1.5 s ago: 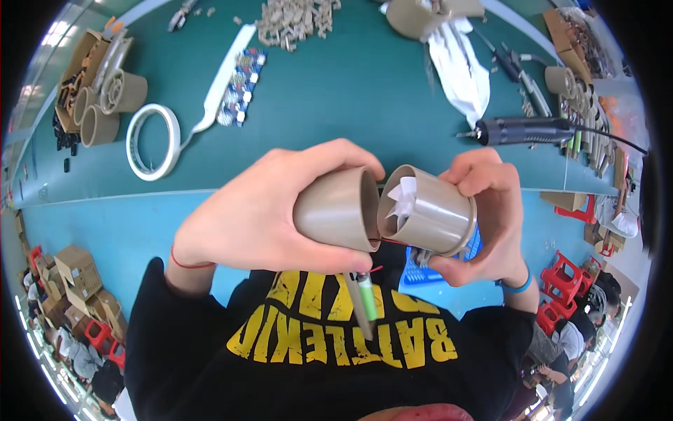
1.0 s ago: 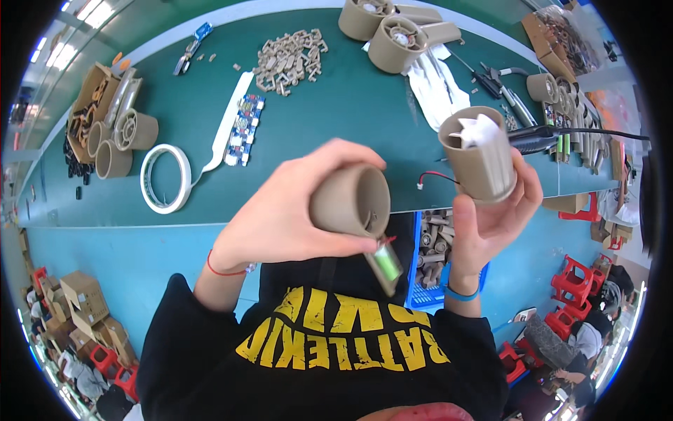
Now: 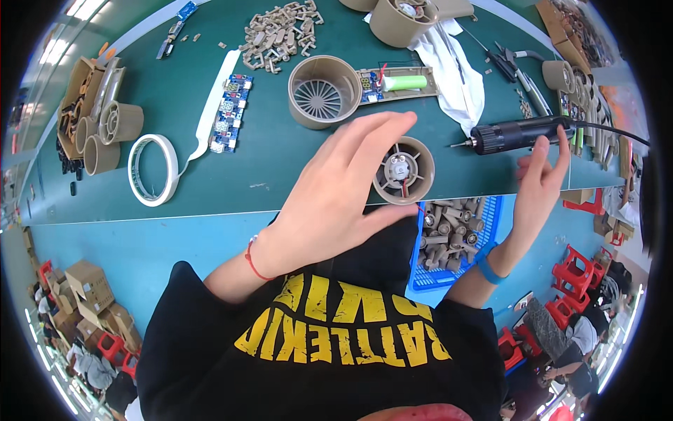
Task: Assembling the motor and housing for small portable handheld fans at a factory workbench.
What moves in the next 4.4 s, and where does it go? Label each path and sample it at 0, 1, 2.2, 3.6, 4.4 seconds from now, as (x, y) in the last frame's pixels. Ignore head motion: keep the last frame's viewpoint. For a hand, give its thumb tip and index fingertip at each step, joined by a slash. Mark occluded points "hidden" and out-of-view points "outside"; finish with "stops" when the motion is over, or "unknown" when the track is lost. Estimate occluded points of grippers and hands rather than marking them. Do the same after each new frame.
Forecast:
beige cylindrical motor housing: (403, 171) (392, 180) (405, 167) (423, 160) (428, 159)
black electric screwdriver: (517, 135) (517, 135) (517, 135) (530, 179) (513, 170)
small white-capped motor with wires: (399, 167) hidden (402, 165) (418, 157) (424, 157)
left hand: (406, 207)/(411, 119) (396, 196)/(411, 145) (401, 197)/(410, 128) (413, 185)/(429, 120) (421, 182)/(429, 123)
right hand: (541, 137)/(552, 131) (418, 216)/(439, 189) (488, 87)/(493, 57) unknown

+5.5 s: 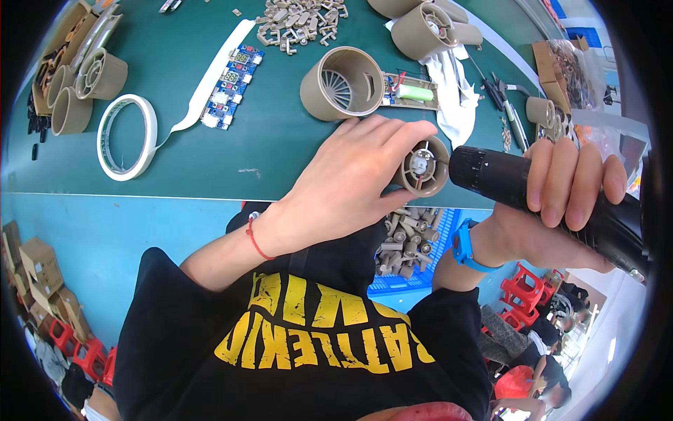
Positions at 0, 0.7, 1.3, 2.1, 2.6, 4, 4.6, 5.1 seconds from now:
beige cylindrical motor housing: (424, 166) (424, 167) (416, 168) (403, 169) (393, 172) (410, 178) hidden hidden
black electric screwdriver: (545, 194) (550, 197) (569, 194) (560, 212) (533, 210) (557, 214) (558, 223) (567, 217)
small white-capped motor with wires: (420, 164) (420, 164) (413, 165) (401, 166) (391, 171) hidden hidden hidden
left hand: (404, 186)/(433, 132) (406, 189)/(434, 130) (453, 154)/(457, 139) (393, 198)/(435, 129) (388, 202)/(423, 136) (416, 194)/(436, 145) (428, 134)/(417, 130) (437, 144)/(423, 120)

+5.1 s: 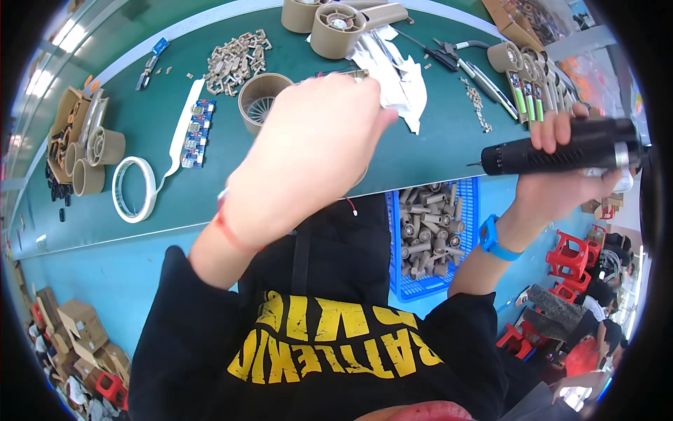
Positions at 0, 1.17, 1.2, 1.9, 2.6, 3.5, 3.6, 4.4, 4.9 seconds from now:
beige cylindrical motor housing: hidden (366, 202) (371, 203) (373, 209) (376, 202) (396, 148) (403, 160) (395, 204) (367, 197)
black electric screwdriver: (557, 149) (498, 203) (494, 206) (479, 192) (505, 68) (511, 85) stops
small white-capped motor with wires: hidden (368, 198) (374, 200) (376, 207) (376, 202) (393, 148) (398, 159) (386, 176) (379, 185)
left hand: (379, 126)/(360, 109) (396, 247)/(377, 163) (401, 248)/(381, 164) (401, 258)/(400, 182) (392, 246)/(404, 177) (428, 215)/(401, 89) (424, 217)/(411, 101) (387, 209)/(416, 145) (367, 223)/(382, 154)
right hand: (617, 170)/(574, 104) (521, 205)/(498, 180) (514, 205)/(495, 183) (484, 188)/(488, 188) (499, 69)/(516, 65) (409, 193)/(422, 177) (409, 197)/(424, 181) (405, 183)/(412, 176) (393, 190)/(401, 180)

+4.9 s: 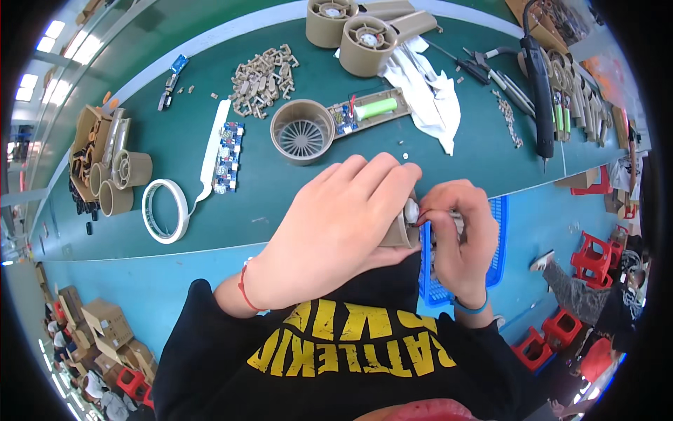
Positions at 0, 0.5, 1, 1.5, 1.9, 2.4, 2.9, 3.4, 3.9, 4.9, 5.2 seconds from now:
beige cylindrical motor housing: (400, 224) (397, 202) (392, 221) (393, 216) (389, 221) (386, 217) (372, 212) (379, 198) stops
small white-capped motor with wires: (411, 212) (478, 169) outside hidden hidden hidden hidden hidden hidden hidden hidden
small white-capped motor with wires: hidden hidden hidden hidden hidden hidden (542, 101) (384, 195) (375, 197) stops
left hand: (399, 248)/(415, 185) (402, 228)/(416, 168) (406, 244)/(412, 186) (411, 242)/(414, 184) (405, 247)/(407, 190) (403, 244)/(401, 183) (393, 238)/(390, 179) (384, 222)/(380, 150) (376, 219)/(380, 159) stops
right hand: (424, 216)/(432, 208) (487, 177)/(496, 171) outside (447, 2)/outside (568, 27)/(566, 26) (572, 20)/(572, 22) (583, 71)/(567, 65) (437, 204)/(437, 189) (414, 239)/(416, 217) (420, 228)/(407, 205) (413, 236)/(399, 210)

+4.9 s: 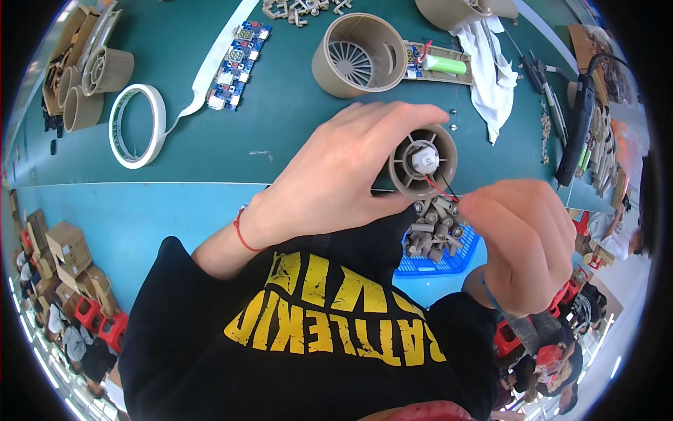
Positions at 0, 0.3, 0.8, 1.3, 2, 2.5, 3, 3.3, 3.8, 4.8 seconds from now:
beige cylindrical motor housing: (423, 161) (422, 164) (422, 159) (422, 160) (431, 165) (425, 166) (421, 162) (413, 158) (413, 172) (417, 176)
small white-capped motor with wires: (425, 160) (417, 158) (416, 157) (418, 156) (430, 157) (419, 159) (417, 152) (410, 150) (407, 167) hidden
left hand: (405, 185)/(444, 120) (405, 188)/(445, 123) (405, 186)/(442, 118) (407, 188)/(447, 120) (406, 178)/(431, 175) (397, 181)/(425, 180) (392, 177)/(424, 176) (389, 177)/(421, 175) (395, 213)/(432, 168) (399, 211)/(417, 183)
right hand: (468, 219)/(479, 196) (446, 220)/(449, 190) (430, 217)/(438, 206) (445, 189)/(451, 169) (423, 206)/(446, 170) (422, 198)/(441, 169) (419, 194)/(443, 167) (412, 195)/(434, 168) (413, 198)/(426, 195) (410, 208)/(423, 207)

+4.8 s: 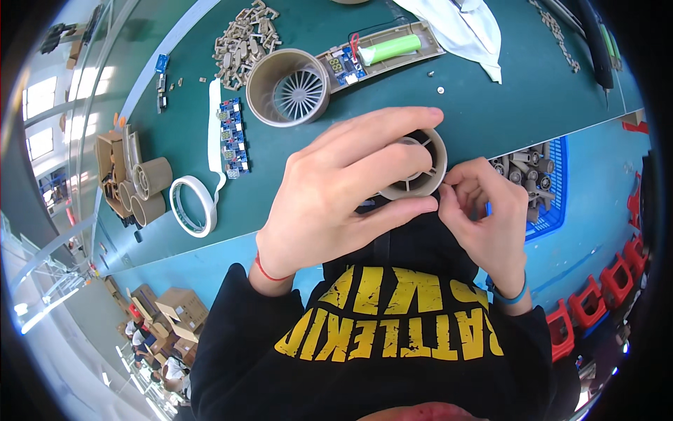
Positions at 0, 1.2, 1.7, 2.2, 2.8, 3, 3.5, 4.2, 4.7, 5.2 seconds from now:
beige cylindrical motor housing: (412, 164) (410, 165) (423, 158) (413, 152) (422, 163) (422, 163) (422, 163) (418, 147) stops
black electric screwdriver: (594, 40) (594, 40) hidden (539, 26) (627, 127) (642, 180) (636, 235) (536, 194) (454, 160) (466, 140)
small white-capped motor with wires: hidden (407, 163) (422, 156) (415, 149) hidden hidden hidden (420, 143) (425, 144) (427, 144)
left hand: (417, 204)/(413, 172) (434, 192)/(406, 103) (446, 187)/(415, 82) (440, 183)/(412, 80) (471, 185)/(466, 117) (470, 171)/(477, 149) (474, 192)/(478, 176) (450, 183)/(417, 90) (456, 180)/(421, 99) (458, 176)/(418, 107)

